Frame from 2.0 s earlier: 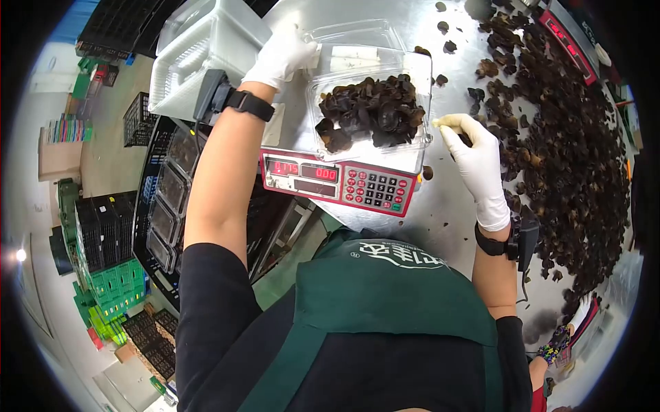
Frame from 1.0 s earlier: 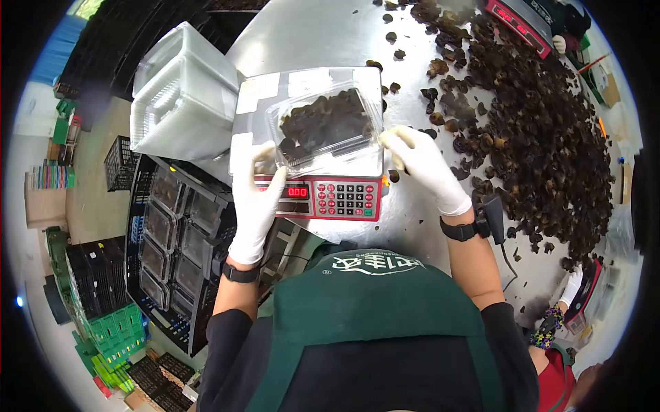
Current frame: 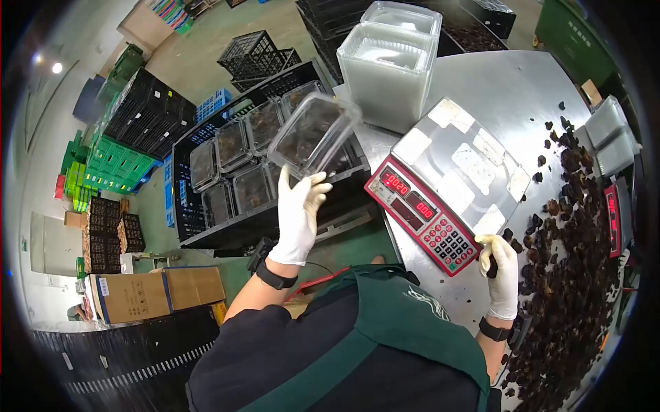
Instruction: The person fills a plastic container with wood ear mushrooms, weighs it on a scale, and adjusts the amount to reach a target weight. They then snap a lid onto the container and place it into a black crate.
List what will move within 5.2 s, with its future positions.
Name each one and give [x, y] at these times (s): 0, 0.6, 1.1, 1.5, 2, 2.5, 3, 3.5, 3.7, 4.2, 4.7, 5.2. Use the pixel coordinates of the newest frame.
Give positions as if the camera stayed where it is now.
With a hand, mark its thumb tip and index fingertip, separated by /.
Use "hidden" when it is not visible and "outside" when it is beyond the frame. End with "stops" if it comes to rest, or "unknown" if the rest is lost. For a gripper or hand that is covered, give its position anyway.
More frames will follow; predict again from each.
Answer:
clear plastic clamshell container: [313, 134] [326, 151] hidden hidden hidden hidden hidden [329, 147] stops
clear plastic clamshell container: hidden hidden hidden hidden [492, 187] [495, 194] [479, 191] [496, 190] [496, 190] [496, 190] [495, 194] [478, 183]
handful of wood ear mushrooms: hidden hidden hidden hidden [562, 328] [554, 307] [556, 292] [521, 185] [482, 173] [477, 182] stops
dark wood ear mushroom piece: [492, 268] [492, 293] [487, 314] hidden hidden hidden hidden hidden hidden hidden hidden hidden
left hand: [309, 179]/[300, 164] [326, 159]/[323, 139] [387, 66]/[385, 63] [412, 34]/[409, 25] [462, 213]/[482, 201] [466, 217]/[485, 207] [452, 169]/[463, 156] [515, 182]/[526, 157] [485, 164]/[493, 151] [470, 248]/[491, 224] [487, 182]/[499, 181] [480, 169]/[484, 168]
right hand: [496, 239]/[478, 240] [497, 271]/[485, 269] [496, 298]/[488, 292] [509, 312]/[511, 306] [552, 329]/[566, 326] [554, 303]/[557, 303] [570, 287]/[568, 281] [536, 173]/[526, 161] [499, 176]/[495, 158] [480, 245]/[485, 226] [454, 395]/[455, 391] [519, 360]/[532, 356]

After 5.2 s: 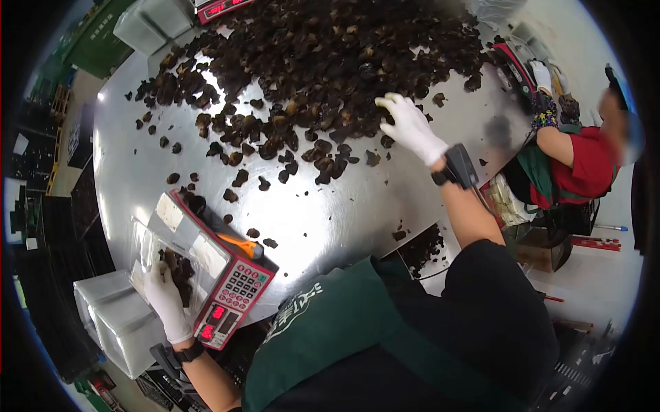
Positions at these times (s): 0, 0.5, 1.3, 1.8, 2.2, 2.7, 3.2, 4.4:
clear plastic clamshell container: [175, 276] [171, 275] [170, 275] [173, 275] [155, 294] [154, 288] stops
handful of wood ear mushrooms: hidden [336, 91] [328, 94] [270, 128] [154, 234] [179, 270] [159, 271] [170, 270]
left hand: [166, 270]/[164, 265] [163, 278]/[161, 269] [167, 306]/[162, 296] [180, 303]/[173, 293] [156, 313]/[135, 306] [179, 293]/[138, 286] [185, 257]/[172, 252] [197, 269]/[180, 256]
right hand: [384, 124]/[379, 102] [331, 100]/[328, 86] [314, 90]/[316, 81] [253, 100]/[240, 110] [119, 242]/[123, 244] [153, 291]/[146, 280] [130, 273]/[139, 264] [194, 240]/[196, 246]

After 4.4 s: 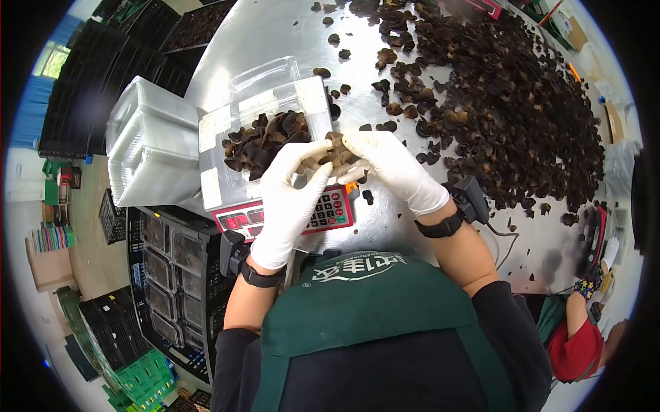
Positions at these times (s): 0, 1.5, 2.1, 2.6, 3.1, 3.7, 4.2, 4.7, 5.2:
clear plastic clamshell container: [270, 144] [270, 144] [270, 144] [267, 145] [273, 146] [254, 144] [214, 238] [165, 302] hidden
handful of wood ear mushrooms: [268, 142] [268, 142] [268, 142] [268, 142] [268, 142] [263, 139] [225, 224] [175, 295] hidden
dark wood ear mushroom piece: [336, 152] [397, 187] [400, 197] [398, 191] [376, 177] [345, 158] [307, 236] [322, 238] [387, 224]
left hand: [328, 170]/[327, 144] [228, 133]/[220, 103] [220, 159]/[218, 136] [206, 119]/[195, 113] [215, 114]/[195, 95] [241, 191]/[221, 161] [213, 278]/[202, 250] [212, 303]/[206, 291] [166, 251]/[160, 246]
right hand: [346, 143]/[331, 148] [390, 173]/[382, 173] [383, 184]/[373, 179] [381, 170]/[374, 172] [390, 89]/[390, 83] [316, 137]/[309, 113] [271, 219]/[264, 190] [291, 222]/[282, 205] [365, 202]/[350, 195]

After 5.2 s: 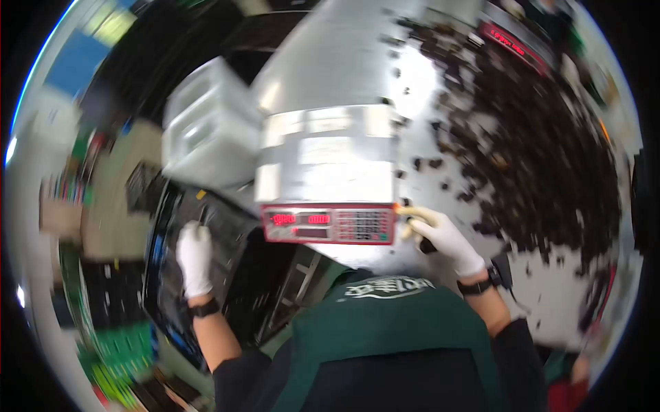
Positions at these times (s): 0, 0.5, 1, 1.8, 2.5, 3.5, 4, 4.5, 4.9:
clear plastic clamshell container: hidden hidden hidden [340, 167] [358, 167] stops
handful of wood ear mushrooms: hidden hidden [487, 99] [485, 123] [368, 142] [366, 163] stops
handful of wood ear mushrooms: hidden hidden hidden hidden hidden hidden hidden [496, 160] [480, 163]
dark wood ear mushroom piece: [427, 245] [478, 223] hidden hidden hidden hidden hidden hidden hidden
left hand: [204, 229]/[199, 223] [203, 148]/[207, 139] [210, 141]/[204, 133] [320, 177]/[322, 154] [357, 170]/[352, 151] [336, 153]/[342, 144] [343, 150]/[343, 148] [462, 268]/[482, 250] [416, 227]/[430, 210]
right hand: [413, 223]/[399, 214] [474, 201]/[463, 196] [480, 107]/[484, 79] [500, 104]/[488, 104] [366, 122]/[346, 131] [407, 156]/[398, 128] [499, 152]/[501, 148] [503, 160]/[507, 150] [487, 154]/[487, 153]

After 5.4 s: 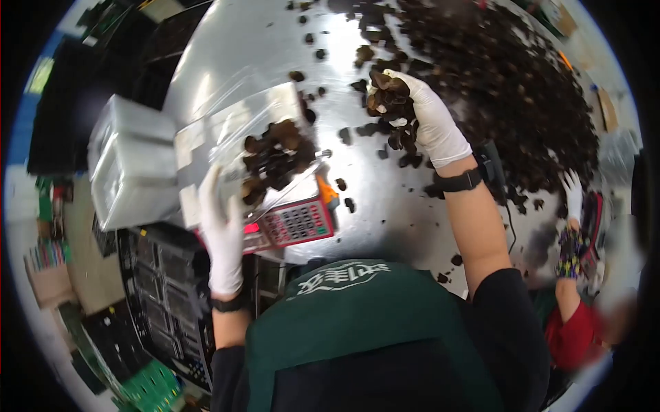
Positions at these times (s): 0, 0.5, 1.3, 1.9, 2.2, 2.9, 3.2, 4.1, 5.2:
clear plastic clamshell container: [276, 160] [276, 160] [280, 156] [229, 183] [229, 183] [229, 183] [233, 181] [234, 176] [228, 179]
handful of wood ear mushrooms: [391, 101] [267, 156] [284, 151] [284, 151] hidden hidden hidden hidden hidden
small clump of wood ear mushrooms: hidden hidden [385, 87] [327, 92] [230, 170] hidden hidden hidden hidden
left hand: [228, 201]/[218, 167] [228, 197]/[205, 159] [266, 180]/[258, 140] [166, 216]/[143, 195] [216, 189]/[195, 162] [239, 183]/[212, 147] [169, 134]/[158, 117] [190, 202]/[186, 169] [203, 209]/[205, 184]
right hand: [390, 73]/[371, 86] [245, 177]/[223, 142] [391, 93]/[386, 74] [337, 95]/[332, 88] [238, 169]/[234, 158] [283, 146]/[264, 135] [367, 132]/[356, 122] [314, 169]/[303, 157] [324, 197]/[320, 195]

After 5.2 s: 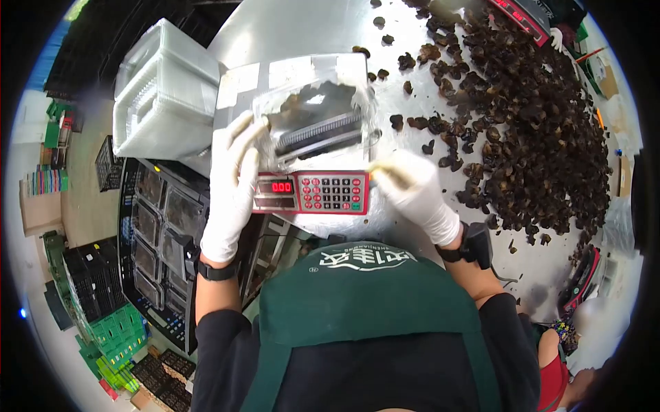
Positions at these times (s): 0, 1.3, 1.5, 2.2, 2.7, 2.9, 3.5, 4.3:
clear plastic clamshell container: [312, 122] [311, 122] [306, 121] [322, 162] [259, 182] [194, 221] [153, 295] hidden
left hand: [253, 152]/[263, 125] [248, 142]/[257, 123] [268, 164]/[255, 129] [289, 213]/[256, 173] [257, 235]/[224, 191] [211, 255]/[188, 221] [171, 302]/[164, 300] [143, 131]/[143, 122]
right hand: [380, 172]/[377, 169] [398, 120]/[392, 115] [378, 128]/[371, 108] [393, 180]/[392, 153] [359, 176]/[353, 152] [288, 190]/[279, 168] [319, 193]/[309, 179] [434, 195]/[421, 184]

